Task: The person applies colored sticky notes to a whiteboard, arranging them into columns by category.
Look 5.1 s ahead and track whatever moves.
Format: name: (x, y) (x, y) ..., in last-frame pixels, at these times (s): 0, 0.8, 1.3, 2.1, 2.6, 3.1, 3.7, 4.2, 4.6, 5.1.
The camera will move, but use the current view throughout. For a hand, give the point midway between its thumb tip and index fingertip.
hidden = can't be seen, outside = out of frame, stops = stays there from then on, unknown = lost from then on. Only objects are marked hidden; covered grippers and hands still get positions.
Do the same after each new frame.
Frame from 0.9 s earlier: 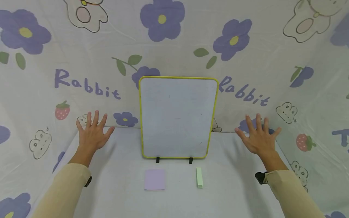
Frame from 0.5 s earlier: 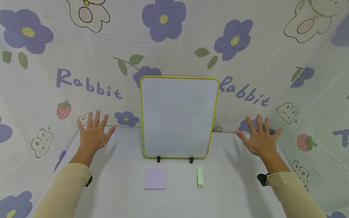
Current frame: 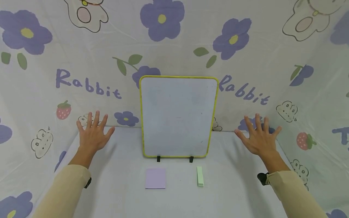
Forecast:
right hand: (238, 122) (230, 122) (222, 129) (209, 146) (204, 155) (202, 162) (201, 169) (201, 170) (201, 169) (201, 167)

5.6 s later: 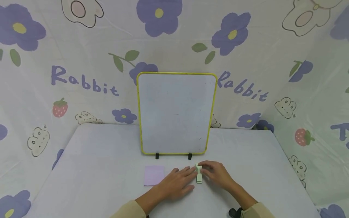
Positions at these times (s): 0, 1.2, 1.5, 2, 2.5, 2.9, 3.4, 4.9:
narrow green sticky note: (199, 171) (199, 169) (199, 169) (199, 168) (199, 165) (197, 156) (196, 139) (200, 103)
right hand: (199, 162) (200, 161) (199, 161) (200, 159) (200, 155) (199, 151) (199, 138) (202, 105)

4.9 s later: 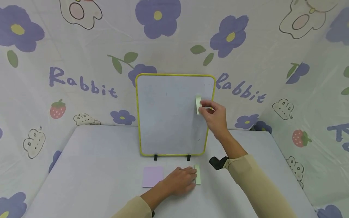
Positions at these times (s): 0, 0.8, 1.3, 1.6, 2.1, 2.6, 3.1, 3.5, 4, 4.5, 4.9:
left hand: (197, 173) (198, 174) (197, 167) (194, 139) (196, 110) (196, 107) (196, 106) (196, 107) stops

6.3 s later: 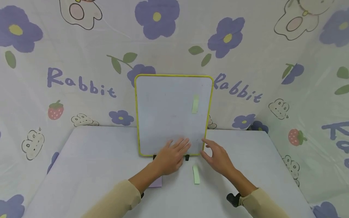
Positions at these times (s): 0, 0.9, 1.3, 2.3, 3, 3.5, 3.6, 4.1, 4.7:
narrow green sticky note: (196, 174) (196, 172) (196, 172) (198, 169) (195, 140) (194, 132) (194, 130) (194, 127) (193, 127)
left hand: (189, 147) (193, 173) (193, 173) (193, 173) (192, 172) (193, 172) (193, 173) (194, 174) (191, 158)
right hand: (202, 143) (197, 163) (198, 165) (199, 159) (197, 136) (196, 128) (196, 127) stops

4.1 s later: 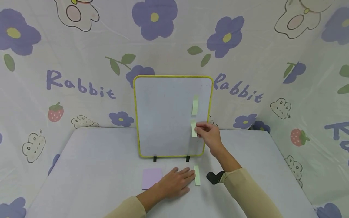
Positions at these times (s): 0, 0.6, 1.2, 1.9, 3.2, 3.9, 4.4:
left hand: (194, 175) (192, 160) (193, 129) stops

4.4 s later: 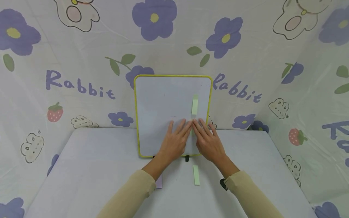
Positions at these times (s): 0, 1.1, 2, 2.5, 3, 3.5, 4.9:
square purple sticky note: (159, 182) (159, 182) (159, 182) (159, 182) (159, 182) (159, 182) (146, 180)
left hand: (190, 130) (175, 136) (153, 168) (153, 171) (152, 172) (151, 172) (147, 174)

